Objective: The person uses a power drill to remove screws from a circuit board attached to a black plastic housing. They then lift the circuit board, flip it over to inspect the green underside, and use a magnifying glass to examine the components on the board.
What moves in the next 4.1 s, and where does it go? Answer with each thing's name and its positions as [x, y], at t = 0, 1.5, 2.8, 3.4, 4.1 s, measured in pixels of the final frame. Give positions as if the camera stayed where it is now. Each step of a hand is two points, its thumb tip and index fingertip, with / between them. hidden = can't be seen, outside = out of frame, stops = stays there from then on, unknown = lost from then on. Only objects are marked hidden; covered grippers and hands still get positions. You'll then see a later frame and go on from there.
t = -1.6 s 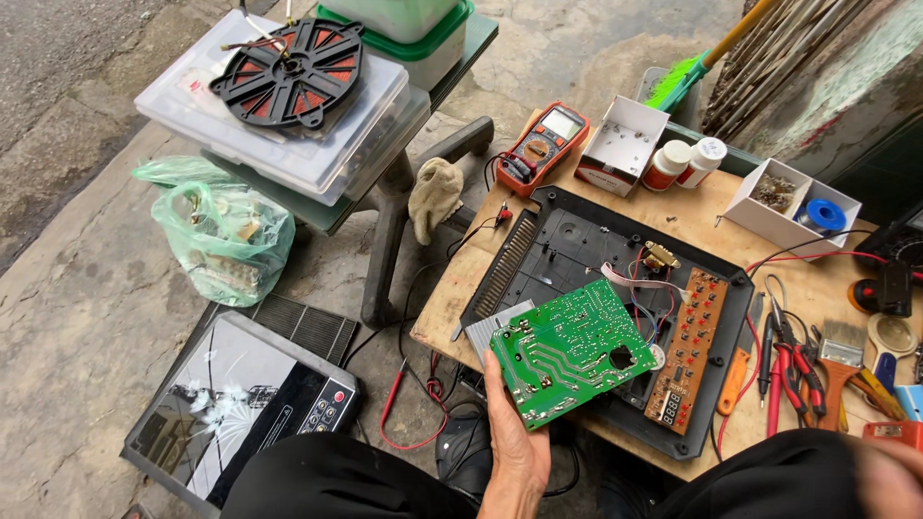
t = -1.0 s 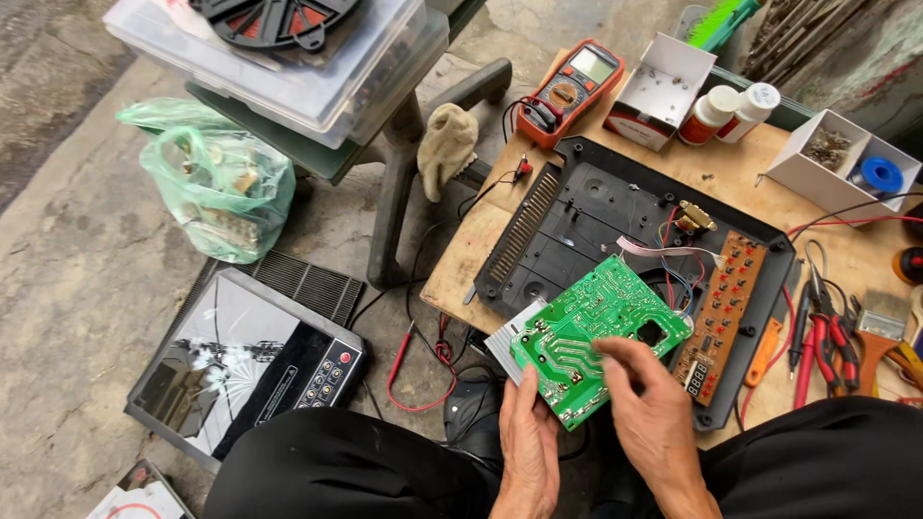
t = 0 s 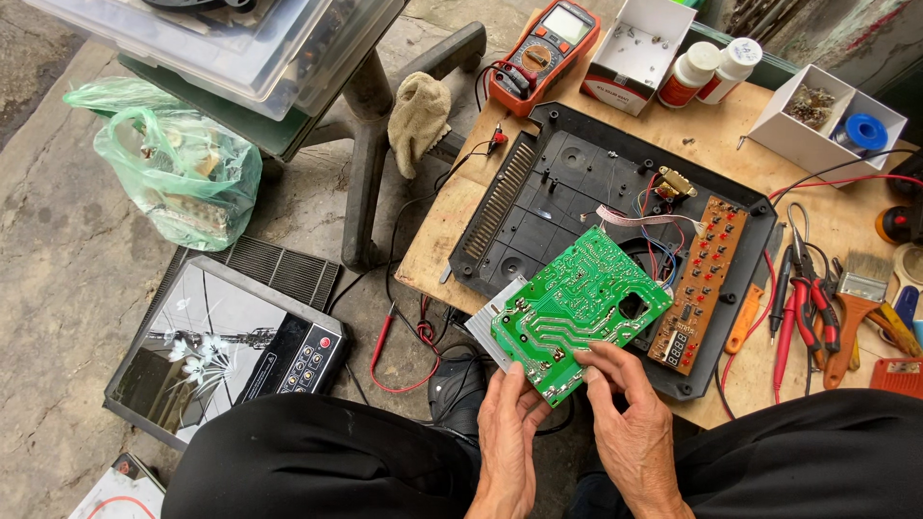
left hand: [518, 374]/[531, 360] [519, 380]/[515, 354] [526, 347]/[508, 336] stops
right hand: [590, 380]/[588, 353] [566, 396]/[557, 357] [567, 394]/[561, 360] [651, 349]/[655, 316] [631, 340]/[631, 293]

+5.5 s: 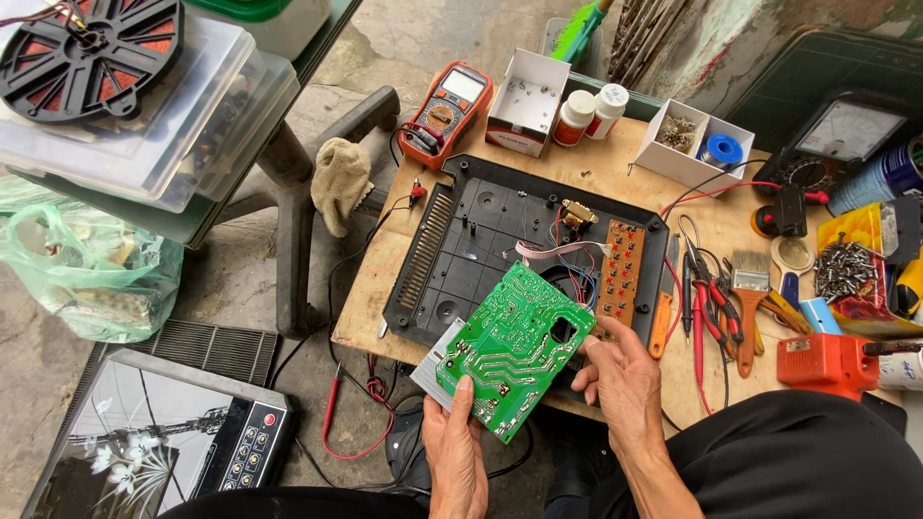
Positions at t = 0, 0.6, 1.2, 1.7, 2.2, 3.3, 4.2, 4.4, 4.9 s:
circuit board with heatsink: [511, 349] [510, 351] [495, 354] [478, 350] [515, 354] stops
magnifying glass with blue handle: [792, 262] [792, 262] [792, 262] [792, 262] [791, 258] [854, 285] [526, 330] stops
left hand: [465, 388]/[454, 369] [465, 389]/[456, 371] [482, 379]/[475, 386] [491, 371]/[483, 381] [469, 382]/[453, 373] [469, 386]/[465, 369] stops
right hand: [592, 347]/[600, 322] [589, 349]/[600, 322] outside [828, 276]/[829, 265] [776, 284]/[803, 286] [841, 263]/[809, 270] [539, 356]/[524, 345] stops

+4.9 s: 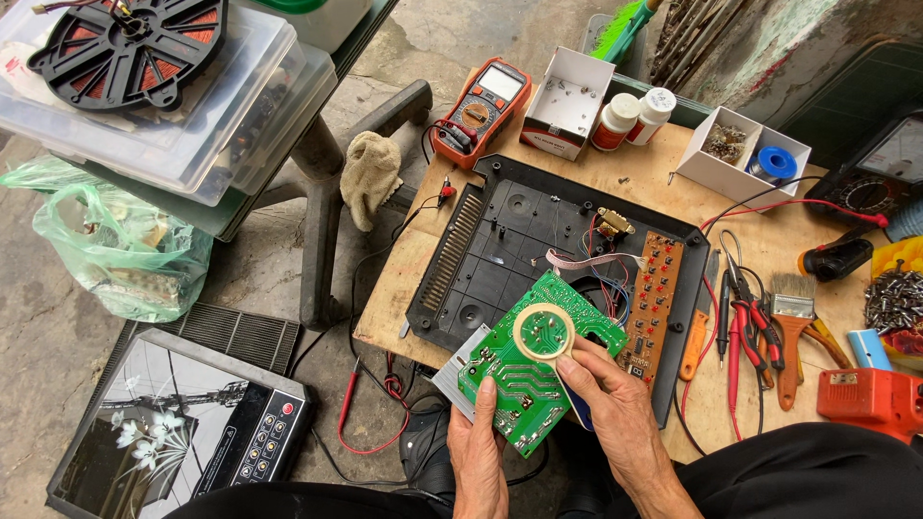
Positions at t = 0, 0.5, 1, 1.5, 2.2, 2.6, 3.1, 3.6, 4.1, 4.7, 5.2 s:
circuit board with heatsink: [535, 365] [539, 365] [544, 363] [543, 363] [540, 360] [541, 361] [539, 362] [537, 373] [591, 407] [631, 421] [627, 424]
magnifying glass with blue handle: [548, 340] [552, 339] [562, 337] [558, 334] [552, 331] [555, 331] [677, 324] [674, 356] [708, 402] [718, 393] [702, 382]
left hand: [487, 389]/[482, 369] [469, 398]/[426, 394] [525, 324]/[512, 301] [535, 326]/[531, 323] [539, 324]/[539, 310] [540, 325]/[544, 305] [543, 332]/[546, 321] [543, 346]/[548, 333] [620, 403]/[614, 360] [663, 421]/[619, 350] [629, 395]/[632, 386]
right hand: [560, 370]/[545, 354] [562, 369]/[549, 354] [566, 369]/[551, 351] [564, 370]/[549, 354] [560, 368]/[546, 355] [561, 367]/[547, 353] [656, 351]/[644, 351] [624, 375]/[629, 361] [638, 401]/[630, 370] [661, 403]/[643, 376] [660, 401]/[648, 381]

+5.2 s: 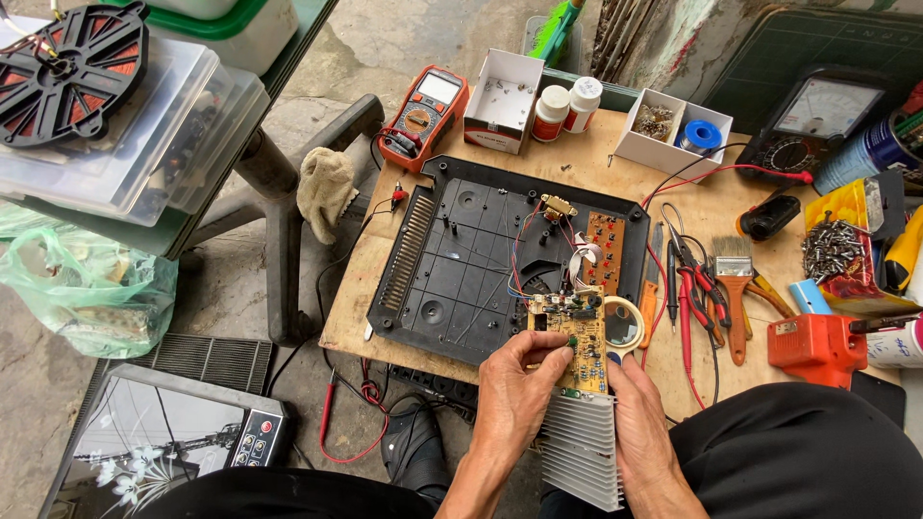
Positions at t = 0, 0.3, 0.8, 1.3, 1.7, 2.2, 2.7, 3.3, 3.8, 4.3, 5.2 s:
circuit board with heatsink: [573, 386] [574, 388] [575, 386] [575, 387] [573, 389] [572, 388] [571, 389] [573, 389] [573, 389] [565, 391] [481, 356]
magnifying glass with blue handle: [620, 332] [621, 331] [619, 330] [620, 331] [618, 332] [618, 332] [617, 332] [618, 332] [621, 333] [631, 339] [568, 342]
left hand: [567, 357]/[572, 349] [566, 353]/[572, 352] [567, 352]/[572, 351] [571, 351]/[575, 352] [571, 356]/[576, 343] [567, 354]/[572, 347] [566, 352]/[572, 349] [568, 363]/[575, 345] [520, 403]/[518, 380] [533, 442]/[518, 426] [425, 394]/[399, 372]
right hand: [601, 360]/[593, 346] [603, 361]/[592, 346] [603, 360]/[603, 351] [599, 361]/[585, 350] [599, 363]/[590, 349] [595, 361]/[583, 345] [598, 362]/[586, 345] [596, 363]/[583, 348] [612, 363]/[626, 363] [620, 356]/[629, 360] [542, 358]/[540, 351]

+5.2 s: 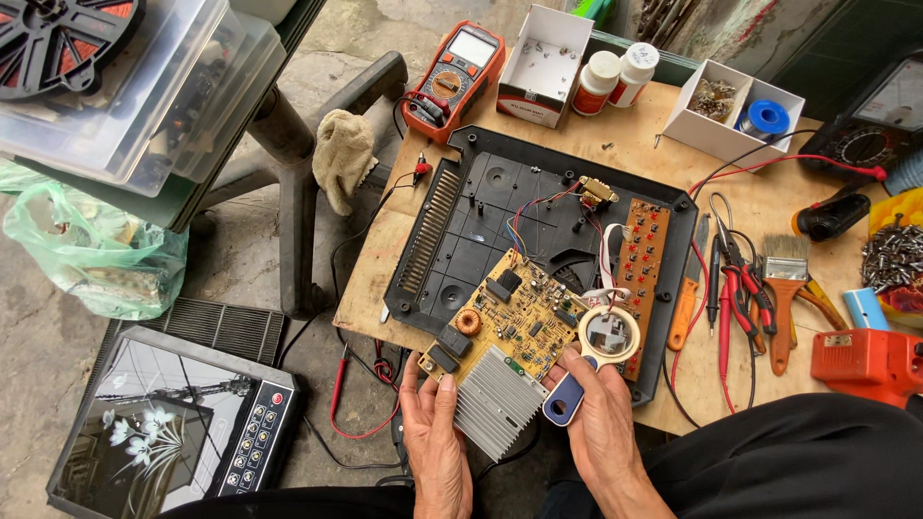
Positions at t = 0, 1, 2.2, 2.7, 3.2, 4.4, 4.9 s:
magnifying glass with blue handle: [601, 343] [577, 317] [571, 319] [571, 322] [570, 321] [594, 330] [589, 336]
right hand: [572, 359]/[569, 349] [548, 336]/[548, 348] [540, 344]/[544, 334] [542, 344]/[545, 336] [541, 345]/[545, 335] [585, 350]/[572, 356] [581, 356]/[569, 361]

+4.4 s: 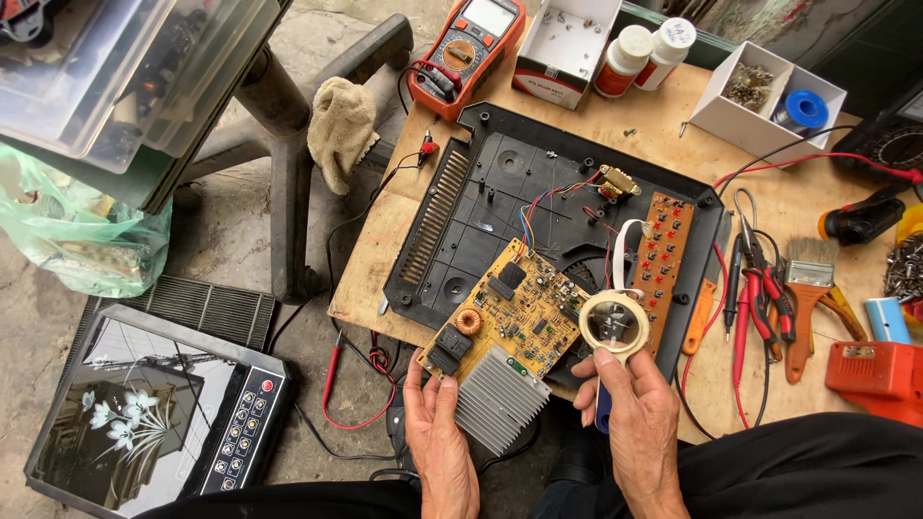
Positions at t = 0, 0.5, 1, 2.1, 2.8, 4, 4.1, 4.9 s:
circuit board with heatsink: [506, 343] [507, 342] [508, 342] [508, 342] [509, 346] [513, 351] [517, 349] [532, 350]
magnifying glass with blue handle: [613, 334] [606, 340] [614, 343] [612, 342] [610, 342] [615, 344] [619, 342] [571, 348]
left hand: [448, 386]/[421, 358] [453, 386]/[429, 357] [452, 385]/[434, 360] [452, 385]/[438, 361] [452, 385]/[437, 361] [482, 402]/[457, 376] [488, 404]/[459, 378] [509, 415]/[473, 392]
right hand: [602, 356]/[586, 361] [597, 363]/[582, 365] [603, 364]/[588, 369] [602, 364]/[587, 365] [600, 363]/[583, 367] [605, 365]/[589, 359] [615, 367]/[601, 348] [573, 375]/[559, 393]

